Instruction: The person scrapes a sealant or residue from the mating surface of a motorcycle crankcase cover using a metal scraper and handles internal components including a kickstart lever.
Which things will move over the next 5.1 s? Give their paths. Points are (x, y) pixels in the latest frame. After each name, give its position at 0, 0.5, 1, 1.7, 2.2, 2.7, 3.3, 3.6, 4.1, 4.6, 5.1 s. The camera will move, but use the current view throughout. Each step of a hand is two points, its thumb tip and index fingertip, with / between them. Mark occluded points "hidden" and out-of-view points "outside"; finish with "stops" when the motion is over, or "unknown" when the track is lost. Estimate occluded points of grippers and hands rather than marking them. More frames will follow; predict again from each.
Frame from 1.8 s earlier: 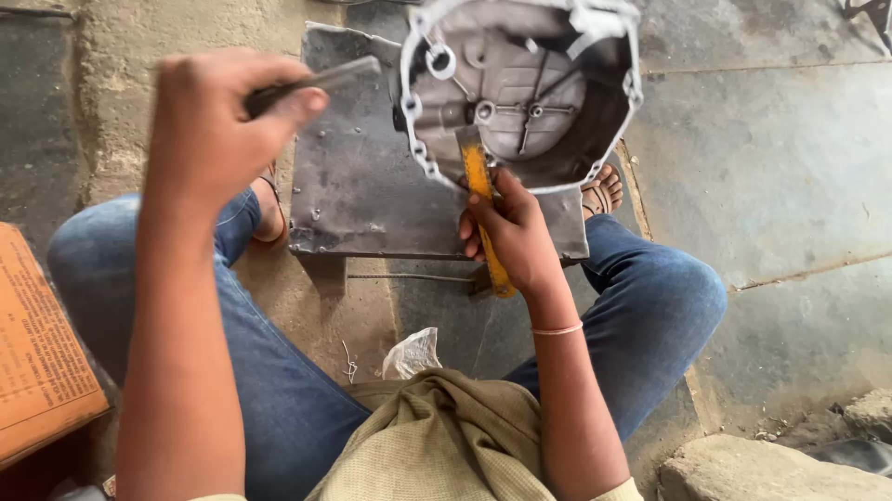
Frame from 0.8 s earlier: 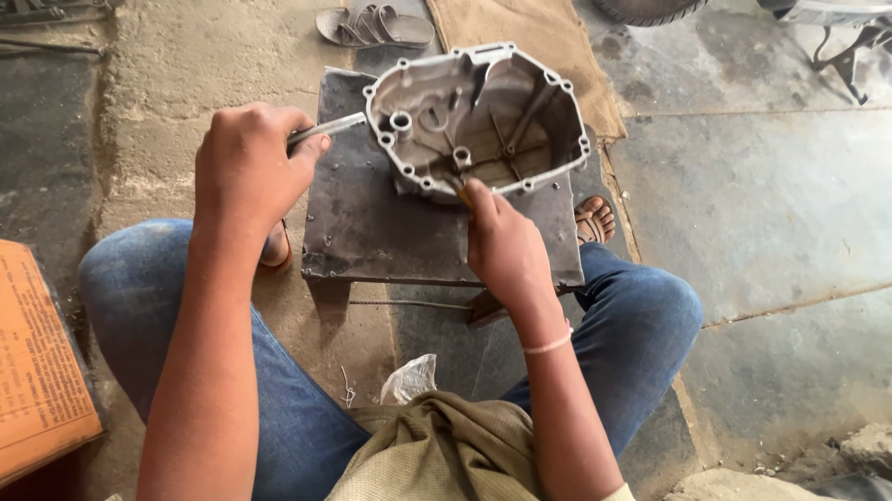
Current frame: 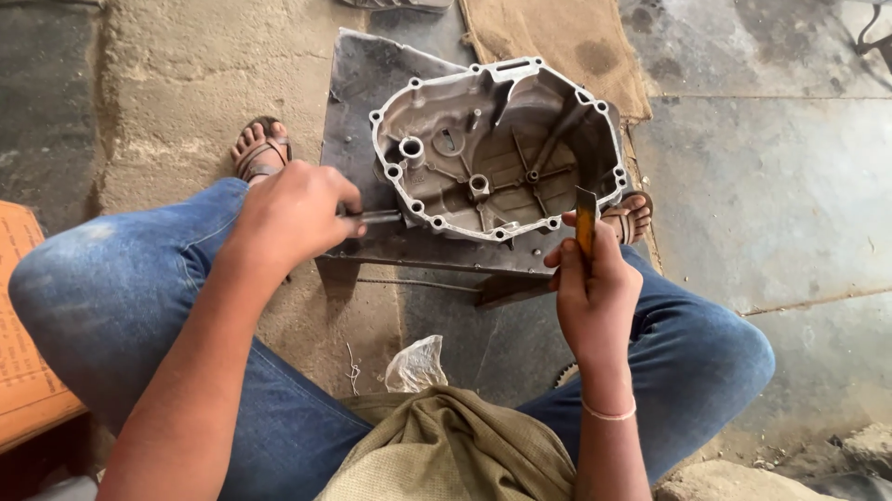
silver crankcase cover: (498, 149) (498, 149) (500, 140) (508, 145) (507, 145) (500, 148) (499, 140) (502, 177) (519, 166) (507, 167) (513, 163)
yellow scraper blade: (585, 234) (575, 235) (518, 212) (511, 220) (507, 224) (503, 236) (563, 260) (566, 293) (576, 274) (571, 274) (567, 275)
metal shaft with lever arm: (341, 220) (343, 227) (362, 233) (371, 214) (362, 209) (349, 211) (301, 94) (455, 86) outside outside outside
left hand: (360, 230)/(358, 210) (367, 232)/(363, 215) (373, 233)/(370, 222) (363, 215)/(374, 213) (379, 232)/(361, 199) (337, 219)/(340, 197) (334, 129)/(287, 66) (477, 33)/(467, 17) outside outside outside
right hand: (570, 241)/(564, 220) (561, 238)/(555, 219) (525, 224)/(518, 198) (513, 235)/(504, 217) (497, 237)/(492, 196) (478, 240)/(495, 223) (519, 244)/(552, 229) (540, 271)/(554, 252) (551, 254)/(563, 236) (545, 255)/(553, 233) (552, 254)/(555, 241)

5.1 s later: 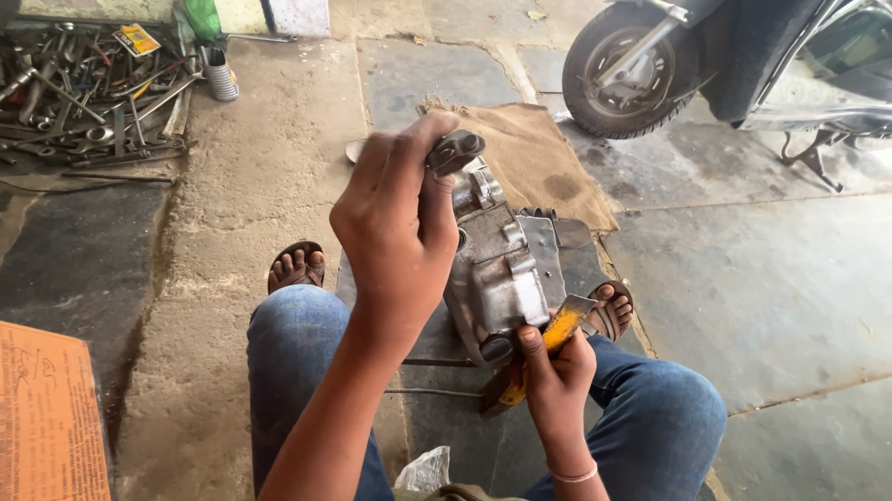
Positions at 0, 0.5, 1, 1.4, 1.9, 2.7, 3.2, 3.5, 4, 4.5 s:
silver crankcase cover: (491, 264) (515, 279) (508, 275) (508, 293) (525, 419) (478, 389) (355, 316) (383, 335) (388, 316) (400, 309)
yellow scraper blade: (544, 348) (545, 350) (544, 349) (556, 365) (578, 358) (585, 350) hidden hidden hidden (603, 411)
metal shaft with lever arm: (450, 159) (504, 187) (487, 185) (496, 208) (542, 286) (550, 283) (546, 309) (550, 347) (577, 340) (539, 328)
left hand: (432, 158)/(450, 119) (484, 175)/(508, 152) (472, 181)/(494, 150) (471, 191)/(480, 173) (559, 308)/(532, 281) (572, 300)/(541, 274) (560, 339)/(526, 295) (555, 374)/(533, 339) (601, 367)/(579, 311) (546, 367)/(556, 341)
right hand: (528, 330)/(532, 322) (533, 332)/(537, 331) (529, 330)/(534, 333) (539, 350)/(540, 348) (546, 360)/(550, 346) (562, 337)/(552, 327) (576, 346)/(555, 339) (600, 369)/(565, 356) (595, 394)/(592, 372) (608, 379)/(576, 373)

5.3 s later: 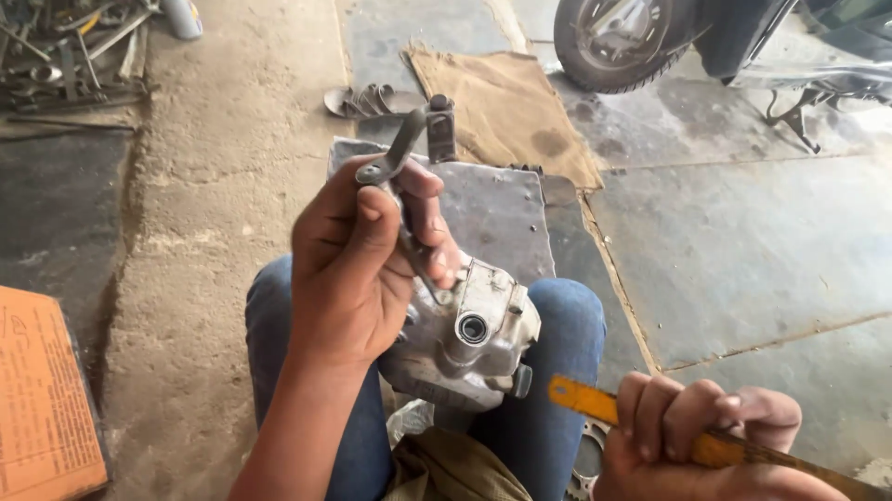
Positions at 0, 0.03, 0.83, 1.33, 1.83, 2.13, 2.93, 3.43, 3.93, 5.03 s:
yellow scraper blade: (711, 445) (711, 443) (675, 410) (650, 396) (633, 328) (673, 294) (573, 192) (587, 243) (681, 237) (569, 238)
metal shaft with lever arm: (393, 195) (393, 194) (542, 252) (281, 66) (293, 129) (283, 139) (285, 138) (279, 144) (283, 148) (264, 150)
left hand: (376, 199)/(428, 200) (369, 199)/(422, 198) (526, 278)/(552, 248) (329, 137)/(390, 137) (242, 83)/(287, 94) (233, 88)/(279, 96) (240, 87)/(285, 98) (224, 84)/(274, 95) (230, 89)/(278, 103) (201, 95)/(256, 108)
right hand: (819, 466)/(725, 414) (821, 459)/(732, 408) (770, 435)/(706, 367) (708, 395)/(663, 354) (575, 335)/(545, 309) (579, 323)/(528, 282) (500, 281)/(553, 273) (517, 315)/(498, 286) (581, 326)/(535, 304) (503, 309)/(516, 302)

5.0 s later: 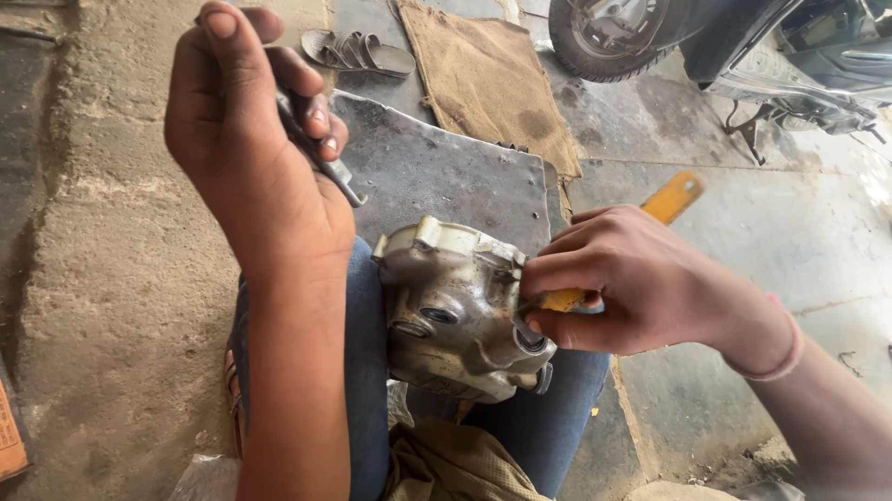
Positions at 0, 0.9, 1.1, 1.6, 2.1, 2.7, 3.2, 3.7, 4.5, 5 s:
yellow scraper blade: (610, 257) (646, 297) (677, 307) (676, 293) (549, 333) (710, 373) (690, 362) (622, 356) (677, 213) (714, 261)
metal shaft with lever arm: (286, 114) (290, 113) (292, 116) (294, 120) (298, 120) (312, 130) (350, 143) (366, 130) (448, 58) (476, 134)
left hand: (215, 28)/(280, 59) (227, 21)/(282, 45) (229, 23)/(283, 48) (227, 26)/(288, 59) (228, 26)/(297, 66) (252, 36)/(307, 73) (292, 35)/(351, 79) (326, 52)/(374, 85) (457, 60)/(440, 53) (495, 138)/(475, 145)
right hand: (532, 324)/(545, 317) (566, 358)/(550, 317) (582, 356)/(569, 317) (581, 352)/(575, 332) (619, 355)/(565, 325) (606, 349)/(562, 285) (588, 322)/(552, 269) (572, 305)/(555, 266) (566, 268)/(547, 256) (612, 275)/(573, 255)

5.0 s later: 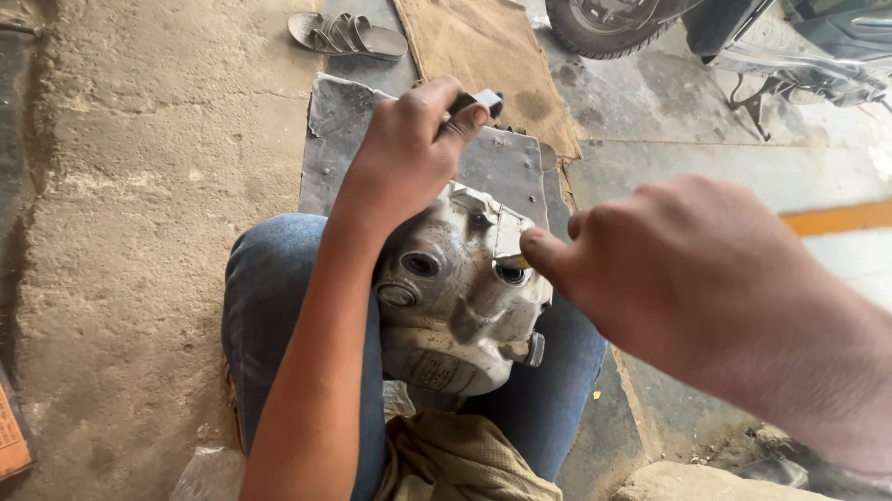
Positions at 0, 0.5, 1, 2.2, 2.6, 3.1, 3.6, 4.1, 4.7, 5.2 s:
silver crankcase cover: (460, 292) (466, 281) (477, 261) (473, 268) (472, 264) (475, 272) (480, 274) (484, 278) (483, 275) (473, 282)
yellow scraper blade: (711, 237) (653, 332) (628, 354) (683, 314) (680, 347) (609, 366) (604, 379) (601, 366) (667, 218) (653, 281)
metal shaft with lever arm: (467, 109) (481, 97) (492, 101) (488, 100) (490, 99) (496, 107) (497, 113) stops
left hand: (486, 112)/(467, 120) (490, 103)/(472, 127) (502, 112)/(480, 123) (499, 111)/(474, 124) (506, 111)/(480, 115) (511, 123)/(481, 124) (511, 122)/(482, 125) (510, 129)/(481, 133) stops
right hand: (607, 253)/(567, 232) (606, 330)/(555, 263) (579, 316)/(564, 270) (632, 319)/(576, 273) (650, 329)/(589, 276) (615, 345)/(585, 286) (597, 362)/(570, 308) (613, 374)/(570, 325) (626, 261)/(572, 264) (650, 291)/(576, 267)

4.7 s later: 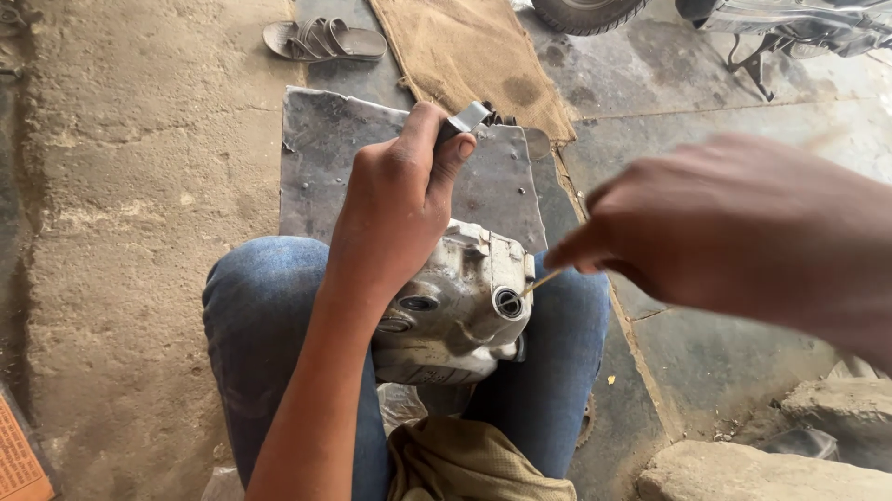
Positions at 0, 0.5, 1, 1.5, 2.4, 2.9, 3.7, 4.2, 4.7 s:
silver crankcase cover: (452, 303) (448, 308) (453, 307) (451, 308) (454, 313) (462, 310) (482, 310) (475, 320) (460, 324)
yellow scraper blade: (655, 216) (648, 280) (637, 385) (557, 363) (624, 349) (599, 363) (590, 374) (593, 375) (632, 386)
metal shaft with lever arm: (459, 122) (461, 126) (466, 126) (464, 130) (457, 131) (419, 139) (416, 143) (400, 154) (187, 151)
left hand: (476, 137)/(449, 145) (478, 140)/(448, 145) (482, 140)/(453, 143) (479, 145)/(449, 145) (476, 145)/(454, 169) (433, 117)/(442, 145) (416, 115)/(431, 152) (404, 132)/(419, 155) (210, 220)/(240, 170)
right hand: (614, 265)/(561, 269) (647, 290)/(566, 272) (603, 344)/(573, 302) (567, 375)/(546, 301) (627, 363)/(626, 323) (598, 359)/(603, 323) (590, 367)/(591, 335) (596, 368)/(602, 337) (622, 393)/(659, 353)

